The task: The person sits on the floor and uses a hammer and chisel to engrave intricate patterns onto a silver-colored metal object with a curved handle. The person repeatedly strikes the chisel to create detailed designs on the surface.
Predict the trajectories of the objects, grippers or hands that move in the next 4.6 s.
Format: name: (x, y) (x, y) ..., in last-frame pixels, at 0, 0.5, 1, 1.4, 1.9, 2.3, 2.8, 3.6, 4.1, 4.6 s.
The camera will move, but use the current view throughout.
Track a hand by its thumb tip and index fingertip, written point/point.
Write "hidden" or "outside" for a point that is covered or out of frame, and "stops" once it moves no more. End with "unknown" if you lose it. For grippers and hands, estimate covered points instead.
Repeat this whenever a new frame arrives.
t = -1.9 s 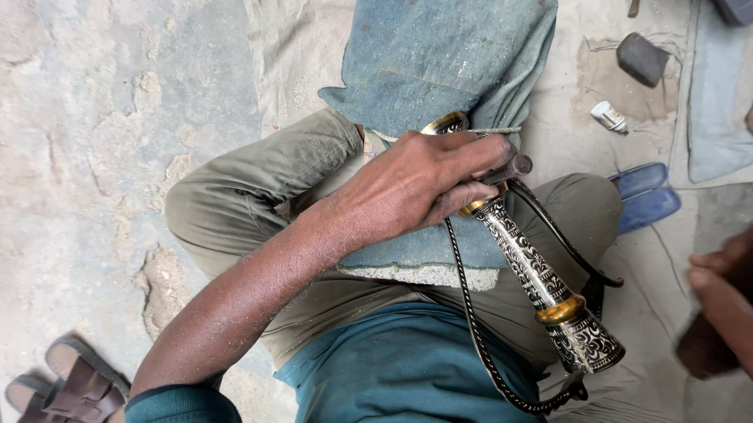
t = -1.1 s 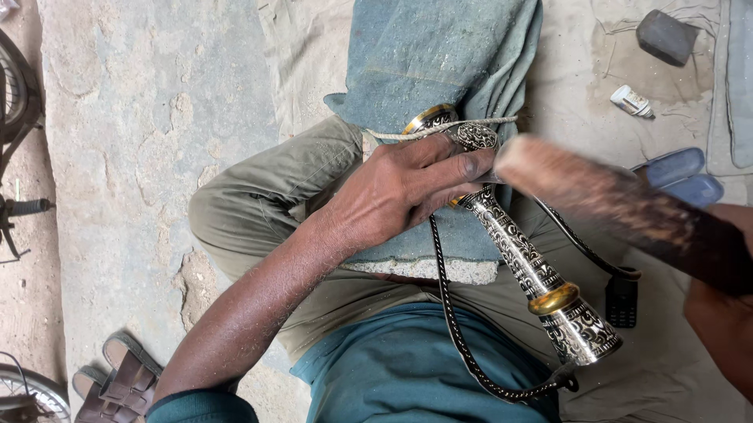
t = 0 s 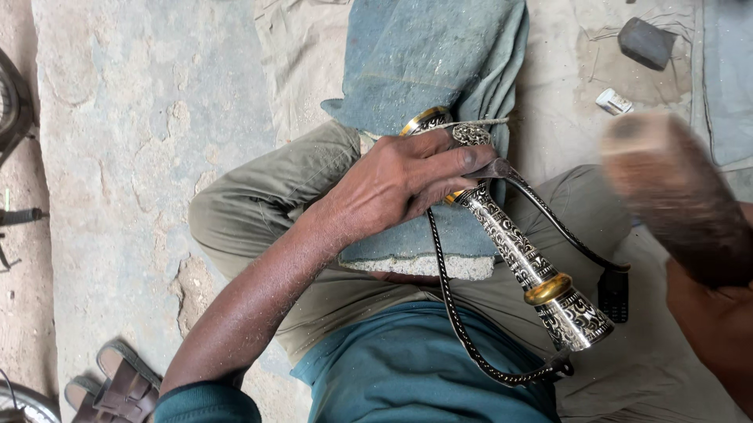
wooden mallet stick: (676, 197) (591, 177) (613, 203) (739, 250) (606, 229) (611, 174) (719, 251) (702, 238) (702, 250) (706, 195)
steel chisel: (487, 172) (472, 172) (480, 183) (475, 188) (469, 191) (458, 168) (473, 178) (477, 181) (478, 186) (469, 115)
left hand: (474, 193)/(496, 149) (461, 197)/(475, 159) (460, 203)/(484, 162) (456, 206)/(480, 171) (452, 207)/(478, 173) (444, 192)/(466, 152) (451, 196)/(484, 159) (454, 190)/(489, 167) (444, 196)/(489, 176) (462, 154)/(468, 107)
right hand: (662, 250)/(681, 220) (633, 232)/(641, 225) (677, 257)/(687, 260) (676, 246)/(690, 256) (654, 255)/(670, 247) (623, 230)/(636, 220) (660, 260)/(670, 251) (650, 240)/(663, 245) (641, 241)/(655, 240) (634, 213)/(661, 220)

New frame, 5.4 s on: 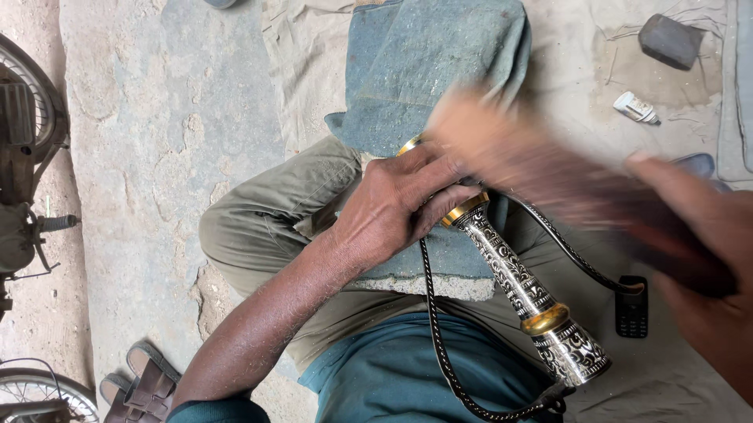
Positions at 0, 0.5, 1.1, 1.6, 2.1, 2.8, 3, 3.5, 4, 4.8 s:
wooden mallet stick: (582, 190) (603, 148) (684, 137) (594, 192) (631, 183) (686, 166) (667, 172) (636, 190) (605, 147) (617, 249)
steel chisel: (474, 163) (487, 168) (484, 173) (475, 179) (476, 176) (473, 177) (473, 175) (467, 186) (465, 187) (442, 200)
left hand: (476, 198)/(482, 157) (471, 198)/(483, 149) (471, 201)/(482, 155) (468, 204)/(482, 151) (463, 201)/(482, 153) (459, 206)/(471, 159) (458, 206)/(470, 159) (454, 215)/(463, 169) (450, 216)/(466, 169) (432, 223)/(458, 181)
right hand: (635, 241)/(639, 179) (625, 239)/(618, 169) (616, 230)/(632, 185) (636, 255)/(641, 201) (639, 255)/(658, 207) (645, 259)/(657, 214) (651, 261)/(657, 214) (637, 261)/(645, 230) (597, 261)/(607, 213) (638, 317)/(682, 277)

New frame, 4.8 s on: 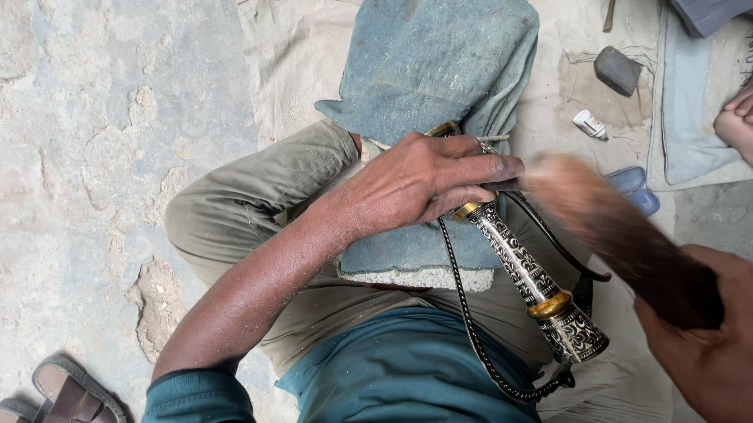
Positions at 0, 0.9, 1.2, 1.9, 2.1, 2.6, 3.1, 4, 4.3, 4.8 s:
wooden mallet stick: (621, 239) (710, 158) (582, 205) (645, 154) (688, 145) (591, 200) (689, 244) (677, 114) (625, 176) (681, 116)
steel chisel: (504, 184) (506, 172) (483, 174) (503, 167) (504, 165) (492, 176) (496, 141) (504, 151) stops
left hand: (492, 207)/(521, 167) (485, 198)/(511, 156) (485, 196)/(504, 170) (482, 190)/(512, 151) (482, 190)/(510, 151) (476, 191)/(509, 166) (480, 177)/(498, 123) (484, 181)/(507, 135) stops
right hand: (639, 297)/(679, 260) (620, 266)/(630, 231) (613, 256)/(635, 221) (609, 250)/(629, 213) (609, 247)/(629, 214) (618, 266)/(631, 237) (648, 238)/(665, 228) (659, 222)/(670, 212) (655, 218)/(663, 207) (655, 209)/(664, 198)

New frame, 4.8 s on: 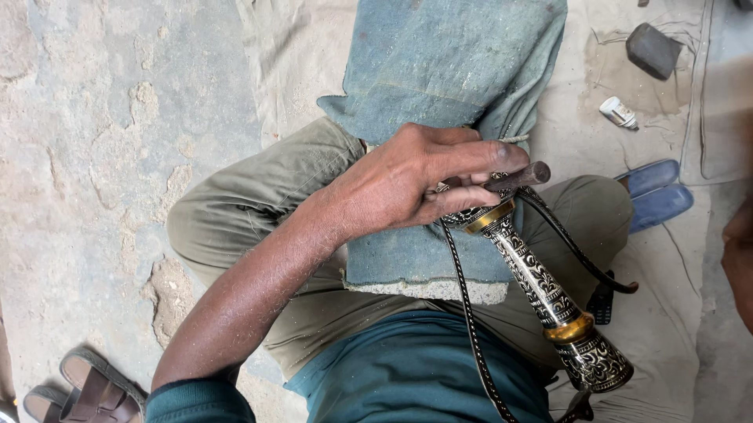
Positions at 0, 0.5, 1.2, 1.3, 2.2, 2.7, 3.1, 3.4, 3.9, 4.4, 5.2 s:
wooden mallet stick: (732, 118) (653, 186) (608, 202) (698, 157) (746, 48) (722, 146) (749, 176) (665, 70) (668, 21) (709, 34) outside
steel chisel: (518, 179) (515, 177) (499, 139) (500, 138) (506, 149) (523, 143) (507, 111) (516, 116) (508, 120) (504, 122) (507, 128)
left hand: (495, 209)/(527, 158) (492, 210)/(525, 158) (486, 182)/(501, 125) (483, 181)/(497, 132) (482, 186)/(508, 135) (503, 184)/(519, 133) (506, 159)/(500, 125) (512, 165)/(516, 102) (510, 167)/(503, 116) (507, 171)/(505, 111) (506, 173)/(507, 110)
right hand: (693, 224)/(704, 211) (693, 224)/(703, 210) (684, 255)/(686, 220) (694, 239)/(698, 210) (707, 189)/(712, 169) (692, 242)/(695, 223) (708, 195)/(708, 179) (664, 105)/(658, 82) (683, 121)/(676, 97) (699, 140)/(688, 117) (706, 129)/(674, 94)

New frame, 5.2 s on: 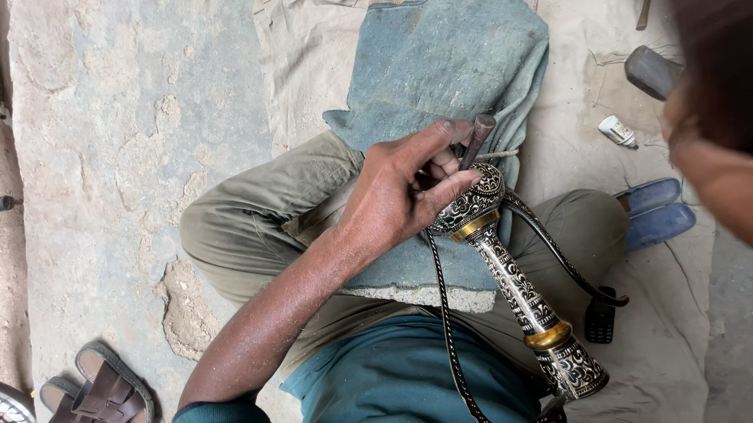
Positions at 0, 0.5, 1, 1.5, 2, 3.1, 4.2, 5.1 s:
wooden mallet stick: (718, 65) (723, 78) (728, 176) (665, 153) (707, 142) (715, 228) (698, 232) (602, 211)
steel chisel: (475, 142) (479, 146) (519, 165) (552, 168) (557, 166) (551, 173) (547, 185) (545, 203)
left hand: (476, 183)/(475, 127) (477, 187)/(478, 134) (509, 200)/(513, 162) (537, 201)/(561, 155) (541, 199)/(560, 153) (536, 204)/(561, 154) (523, 212)/(560, 169) (526, 217)/(564, 189)
right hand: (665, 147)/(640, 115) (666, 160)/(645, 131) (680, 216)/(666, 197) (675, 237)/(669, 222) (672, 221)/(665, 207) (653, 237)/(661, 217) (658, 276)/(667, 257) (643, 257)/(649, 240)

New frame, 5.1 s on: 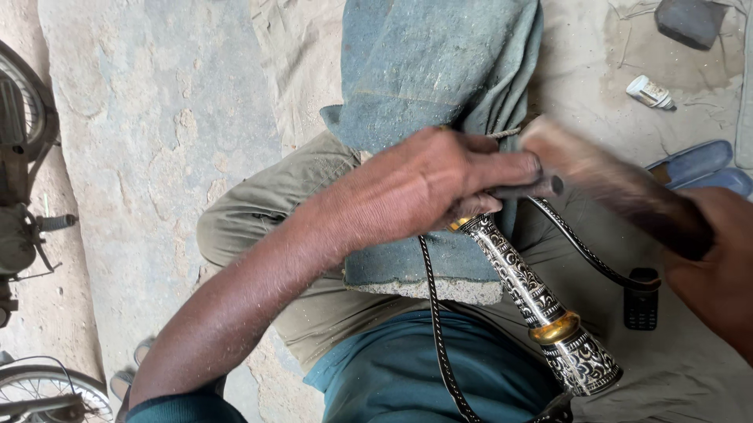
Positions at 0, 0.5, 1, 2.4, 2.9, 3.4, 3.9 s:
wooden mallet stick: (618, 188) (662, 216) (734, 241) (726, 225) (672, 234) (708, 223) (634, 238)
steel chisel: (525, 189) (532, 196) (533, 196) (572, 166) (578, 171) stops
left hand: (505, 207)/(546, 172) (506, 214)/(546, 174) (506, 209)/(551, 172) (531, 184)/(574, 141) (542, 183)/(586, 143) (535, 182)/(573, 149) (534, 182)/(579, 143)
right hand: (669, 237)/(675, 218) (685, 238)/(695, 245) (678, 240)/(698, 241) (644, 307)/(668, 274) (639, 330)/(664, 288) (633, 325)/(658, 291) (631, 334)/(647, 290)

